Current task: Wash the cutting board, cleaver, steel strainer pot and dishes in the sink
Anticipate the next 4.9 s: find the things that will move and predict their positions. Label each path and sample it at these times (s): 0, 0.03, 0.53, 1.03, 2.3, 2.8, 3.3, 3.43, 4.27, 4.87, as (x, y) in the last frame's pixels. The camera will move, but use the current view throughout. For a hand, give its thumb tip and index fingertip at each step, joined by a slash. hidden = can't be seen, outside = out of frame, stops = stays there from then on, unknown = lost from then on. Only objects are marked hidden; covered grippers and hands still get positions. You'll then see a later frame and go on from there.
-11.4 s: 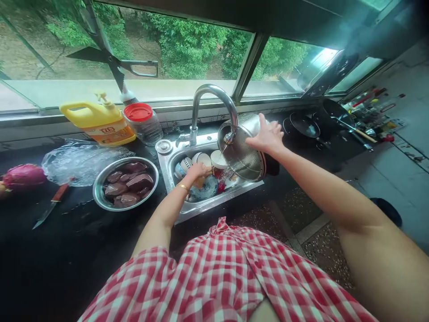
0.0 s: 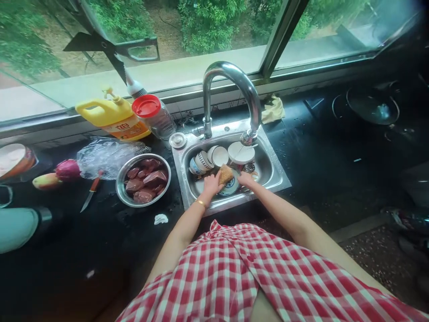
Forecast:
tan loofah sponge: (226, 174) (227, 173) (248, 158) (255, 160) hidden (260, 143) (277, 153) (283, 154) (299, 140) (289, 129)
blue and white patterned plate: (229, 185) (229, 185) (238, 165) (244, 174) (244, 162) (244, 163) (235, 162) (239, 161) (249, 149) (256, 155)
left hand: (223, 184)/(220, 171) (225, 183)/(221, 171) (241, 160)/(234, 151) (235, 165)/(234, 160) (236, 153)/(233, 153) unknown
right hand: (235, 179)/(236, 178) (236, 178)/(237, 176) (251, 161)/(246, 158) (259, 159)/(252, 165) unknown

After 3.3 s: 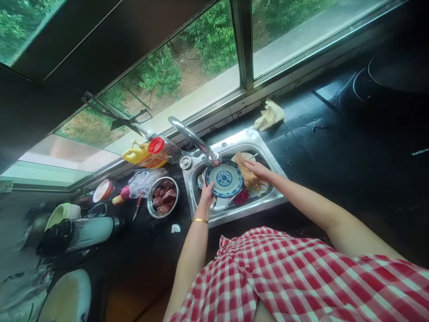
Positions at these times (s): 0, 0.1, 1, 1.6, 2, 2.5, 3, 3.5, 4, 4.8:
tan loofah sponge: (247, 171) (248, 172) (239, 163) (230, 155) (242, 162) (243, 167) (222, 171) (235, 165) (242, 162) (218, 175)
blue and white patterned plate: (225, 179) (227, 178) (227, 167) (233, 173) (233, 175) (224, 170) (231, 171) (229, 177) (229, 175) (224, 173)
left hand: (214, 181)/(211, 177) (216, 180)/(214, 176) (231, 164)/(238, 161) (232, 169)/(231, 163) (226, 174)/(228, 171) (208, 166)/(220, 163) (212, 172)/(218, 165) (223, 176)/(224, 171) (220, 176)/(221, 171) (208, 177)/(215, 170)
right hand: (243, 165)/(239, 159) (240, 171)/(239, 161) (229, 170)/(233, 158) (229, 164)/(223, 162) (224, 155)/(220, 156) (237, 164)/(233, 156) (223, 180)/(218, 168) (222, 162)/(217, 154) (233, 158)/(226, 151) (225, 185)/(217, 177)

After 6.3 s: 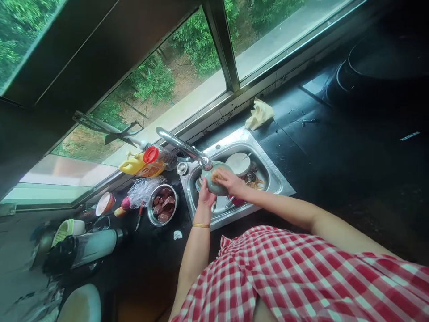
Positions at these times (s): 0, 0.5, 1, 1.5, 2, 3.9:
tan loofah sponge: (217, 177) (230, 166) (243, 175) (255, 184) (255, 184) (243, 186)
blue and white patterned plate: (219, 179) (226, 175) (228, 172) (221, 179) (224, 174) (292, 141)
white bowl: (239, 164) (239, 164) (239, 164) (239, 164) (239, 164) (219, 174)
left hand: (205, 177)/(212, 173) (211, 171)/(218, 167) (237, 180)/(236, 173) (232, 173)/(229, 165) (220, 184)/(210, 174) (220, 176)/(211, 171)
right hand: (228, 182)/(218, 177) (237, 180)/(225, 174) unknown

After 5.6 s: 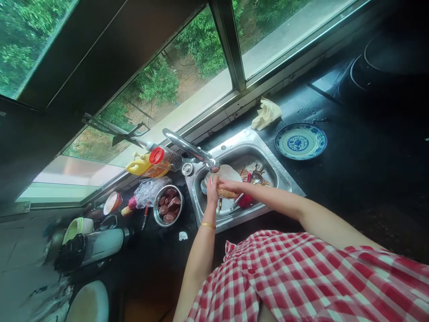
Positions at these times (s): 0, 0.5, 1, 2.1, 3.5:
tan loofah sponge: hidden (228, 187) (227, 181) (242, 169) hidden

